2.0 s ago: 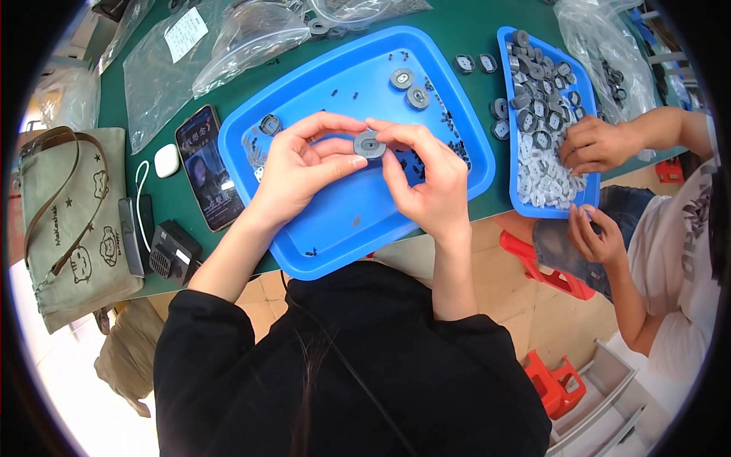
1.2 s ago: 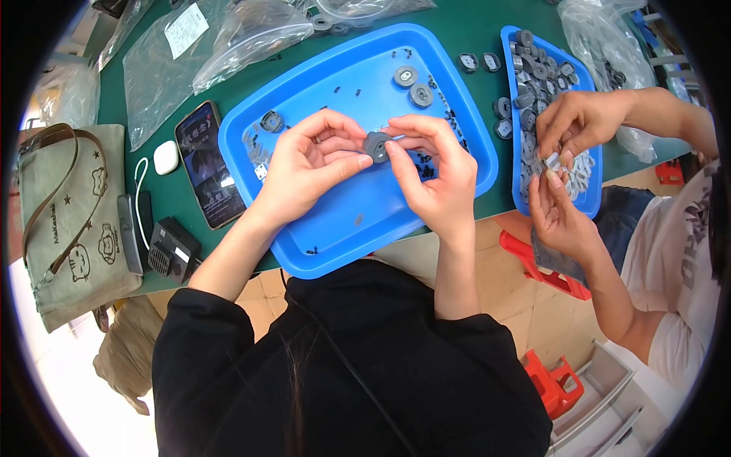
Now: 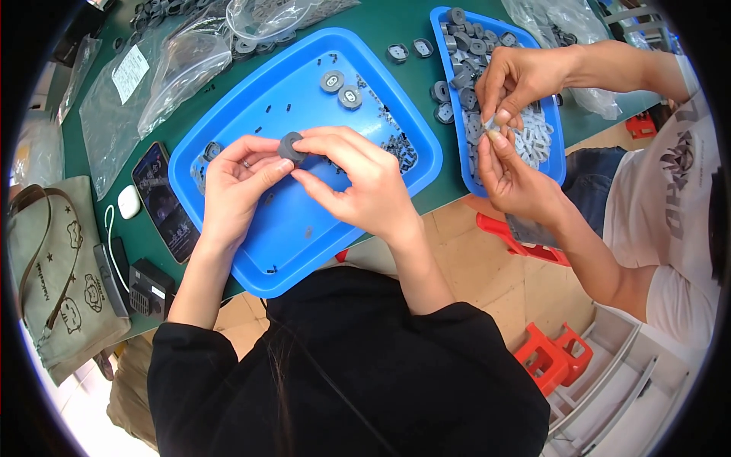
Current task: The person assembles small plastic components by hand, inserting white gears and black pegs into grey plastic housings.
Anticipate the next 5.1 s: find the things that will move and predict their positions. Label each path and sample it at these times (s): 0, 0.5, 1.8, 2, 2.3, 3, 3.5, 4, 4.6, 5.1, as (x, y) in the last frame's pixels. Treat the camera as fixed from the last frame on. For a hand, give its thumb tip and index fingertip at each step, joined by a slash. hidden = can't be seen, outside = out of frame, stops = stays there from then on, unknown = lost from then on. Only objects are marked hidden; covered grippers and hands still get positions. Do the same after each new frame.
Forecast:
grey round plastic housing: (292, 147) (278, 143) (296, 147) (300, 150) (298, 149) (296, 145) (298, 148) (279, 155) hidden hidden
small white slotted plastic insert: hidden hidden hidden hidden hidden (308, 145) (317, 120) (298, 138) (296, 149) (296, 146)
left hand: (283, 165)/(283, 145) (271, 158)/(263, 146) (288, 164)/(288, 137) (292, 168)/(293, 138) (289, 166)/(293, 135) (283, 157)/(289, 133) (286, 158)/(287, 135) (292, 162)/(294, 131) (282, 153)/(296, 141) (279, 153)/(291, 144)
right hand: (306, 171)/(304, 145) (290, 162)/(288, 138) (298, 159)/(306, 134) (302, 157)/(312, 139) (296, 158)/(307, 138) (312, 150)/(309, 133) (321, 133)/(319, 106) (303, 155)/(307, 131) (297, 158)/(302, 148) (297, 159)/(300, 148)

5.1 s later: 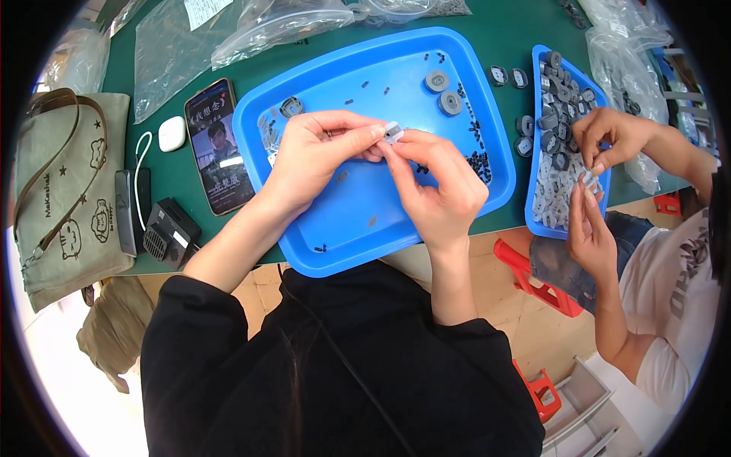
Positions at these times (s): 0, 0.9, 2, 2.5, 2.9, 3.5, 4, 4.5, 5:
small white slotted plastic insert: (393, 133) (386, 129) (386, 136) (385, 137) (371, 120) (379, 122) (379, 123) (382, 126) (384, 130)
left hand: (372, 132)/(383, 128) (369, 140)/(377, 126) (369, 135)/(375, 127) (366, 129)/(375, 124) (358, 117)/(366, 114) (360, 116)/(373, 108) (363, 122)/(377, 110) (365, 129)/(378, 113) (370, 134)/(383, 119)
right hand: (392, 146)/(403, 137) (393, 143)/(405, 127) (388, 147)/(405, 139) (394, 147)/(411, 149) (399, 141)/(404, 138) (407, 135)/(411, 123) (411, 133)/(418, 123) (400, 140)/(408, 134) (397, 142)/(405, 137)

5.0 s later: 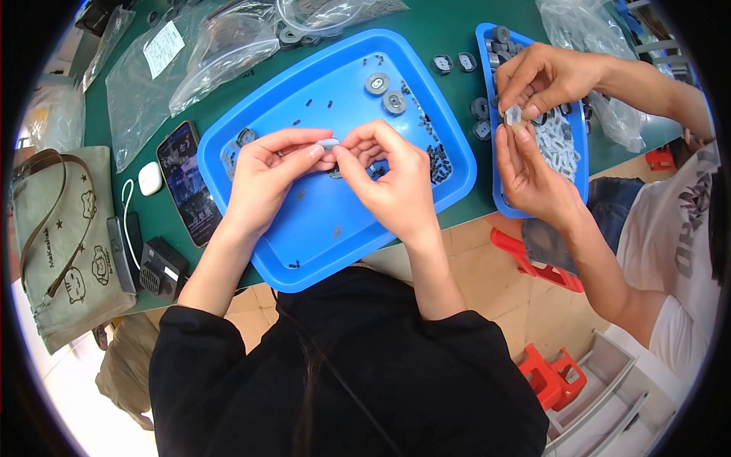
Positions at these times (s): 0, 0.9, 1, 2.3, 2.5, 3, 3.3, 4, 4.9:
right hand: (341, 153)/(349, 146) (338, 156)/(346, 153) (338, 156)/(346, 153) (344, 154)/(342, 138) (344, 154)/(344, 140) (353, 150)/(348, 130) (348, 155)/(335, 124) (343, 154)/(338, 137) (347, 147)/(351, 140)

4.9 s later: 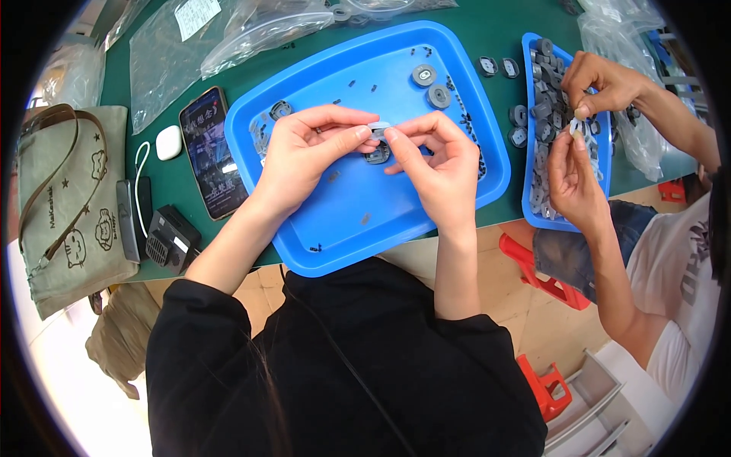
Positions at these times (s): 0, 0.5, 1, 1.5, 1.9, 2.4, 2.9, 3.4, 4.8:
grey round plastic housing: (378, 152) (378, 152) (378, 152) (378, 152) (378, 152) (378, 152) (378, 152) (368, 134) (357, 124)
small white slotted plastic insert: (378, 130) (376, 132) (374, 141) (381, 137) (380, 139) (381, 138) (395, 131) (409, 122) (382, 129)
left hand: (362, 132)/(372, 117) (363, 136)/(371, 120) (360, 143)/(366, 132) (360, 134)/(375, 124) (361, 134)/(374, 124) (365, 136)/(378, 126) (366, 135)/(374, 123) (369, 152)/(374, 119) (363, 139)/(366, 102)
right hand: (390, 134)/(394, 128) (384, 139)/(385, 140) (380, 147)/(387, 152) (395, 138)/(391, 147) (388, 143)/(390, 147) (392, 139)/(391, 146) (393, 136)/(397, 137) (407, 129)/(419, 124) (386, 143)/(381, 113)

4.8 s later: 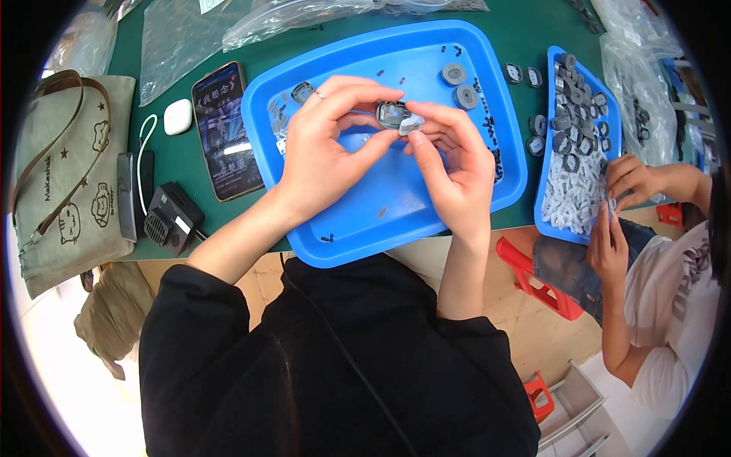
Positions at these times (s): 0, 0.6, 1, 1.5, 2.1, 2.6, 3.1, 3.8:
grey round plastic housing: (392, 115) (399, 121) (407, 125) (406, 128) (407, 123) (404, 120) (401, 126) (413, 149)
small white slotted plastic insert: (411, 123) (435, 124) (433, 122) (438, 120) (412, 126) (404, 120) (398, 122) hidden
left hand: (390, 131)/(399, 94) (394, 137)/(406, 101) (398, 142)/(407, 104) (395, 143)/(405, 106) (397, 129)/(410, 103) (392, 119)/(406, 101) (384, 124)/(390, 109) (397, 146)/(401, 134)
right hand: (413, 138)/(412, 107) (428, 135)/(437, 106) (434, 132)/(440, 113) (437, 129)/(451, 111) (415, 140)/(421, 124) (416, 130)/(420, 119) (403, 136)/(416, 121) (407, 150)/(419, 149)

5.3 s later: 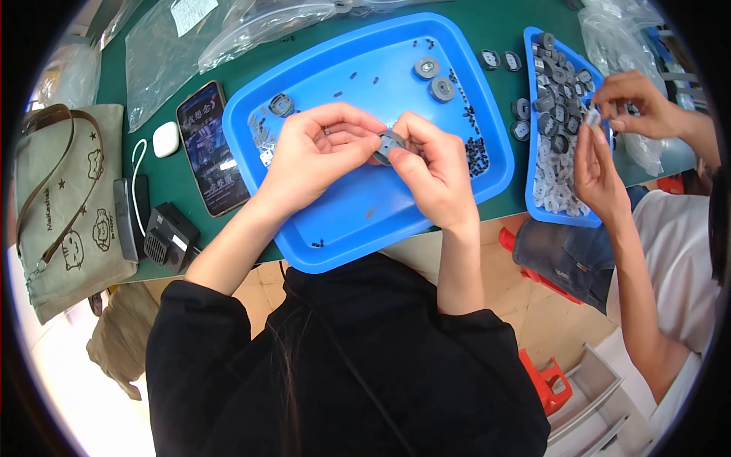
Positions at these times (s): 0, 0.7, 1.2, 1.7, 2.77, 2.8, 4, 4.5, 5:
grey round plastic housing: (389, 147) (378, 138) (374, 135) (395, 156) (498, 171) (509, 168) hidden hidden hidden
grey round housing with white centre: (426, 67) (426, 67) (426, 67) (426, 67) (420, 70) (420, 70) (421, 113) (411, 100) (411, 108)
left hand: (373, 142)/(379, 127) (359, 139)/(365, 122) (357, 137)/(361, 118) (381, 152)/(388, 140) (441, 103)/(448, 84) (439, 90)/(450, 68) (417, 115)/(438, 100) (394, 97)/(415, 85) (390, 101)/(409, 105)
right hand: (390, 155)/(406, 157) (377, 153)/(389, 143) (384, 153)/(393, 156) (396, 156)/(392, 171) (490, 178)/(499, 159) (502, 175)/(511, 155) (499, 128)/(500, 114) (422, 114)/(426, 80) (427, 116)/(423, 91)

